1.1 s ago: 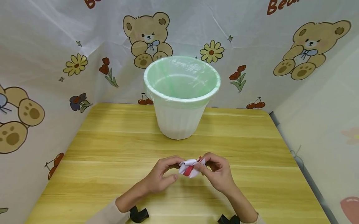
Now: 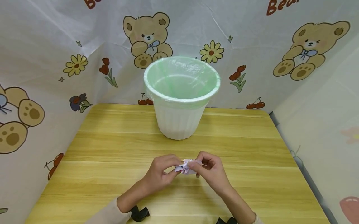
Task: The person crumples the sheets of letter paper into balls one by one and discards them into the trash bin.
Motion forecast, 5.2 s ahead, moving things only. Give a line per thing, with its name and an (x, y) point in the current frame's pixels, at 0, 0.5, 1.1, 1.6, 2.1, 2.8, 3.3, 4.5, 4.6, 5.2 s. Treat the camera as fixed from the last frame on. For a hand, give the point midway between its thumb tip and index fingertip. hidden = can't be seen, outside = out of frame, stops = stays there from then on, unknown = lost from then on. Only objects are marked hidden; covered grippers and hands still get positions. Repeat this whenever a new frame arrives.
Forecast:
left hand: (187, 170) (187, 170) (188, 169) (183, 163) (189, 167) (190, 165) (187, 173) (187, 176) (188, 178) (185, 174)
right hand: (197, 167) (197, 165) (197, 160) (193, 165) (193, 173) (195, 168) (196, 176) (192, 172) (192, 172) (195, 170)

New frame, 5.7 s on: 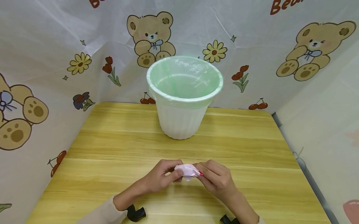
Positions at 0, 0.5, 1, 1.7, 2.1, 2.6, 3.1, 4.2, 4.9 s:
white and red letter paper: (188, 171) (186, 166) (187, 169) (188, 168) (186, 172) (188, 170) (189, 172) (187, 183) (185, 176)
left hand: (186, 176) (186, 171) (187, 174) (188, 170) (186, 176) (184, 174) (183, 176) (189, 188) (188, 180)
right hand: (196, 172) (192, 170) (190, 170) (195, 170) (192, 173) (192, 171) (196, 175) (192, 181) (191, 177)

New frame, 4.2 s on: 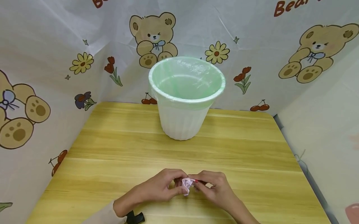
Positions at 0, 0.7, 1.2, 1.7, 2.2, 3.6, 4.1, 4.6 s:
white and red letter paper: (188, 185) (187, 177) (186, 177) (182, 175) (180, 174) (178, 171) (171, 155) (162, 127)
left hand: (190, 190) (189, 181) (187, 179) (184, 179) (183, 178) (180, 176) (173, 159) (163, 132)
right hand: (193, 182) (193, 179) (193, 178) (213, 143) (230, 107) (223, 80) stops

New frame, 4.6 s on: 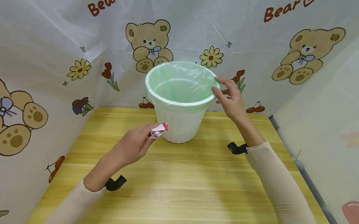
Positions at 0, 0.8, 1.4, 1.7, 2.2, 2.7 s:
white and red letter paper: (159, 130) (155, 109) (160, 89) (164, 81) (168, 72) hidden
left hand: (160, 134) (158, 113) (162, 95) (164, 87) (165, 80) (170, 81)

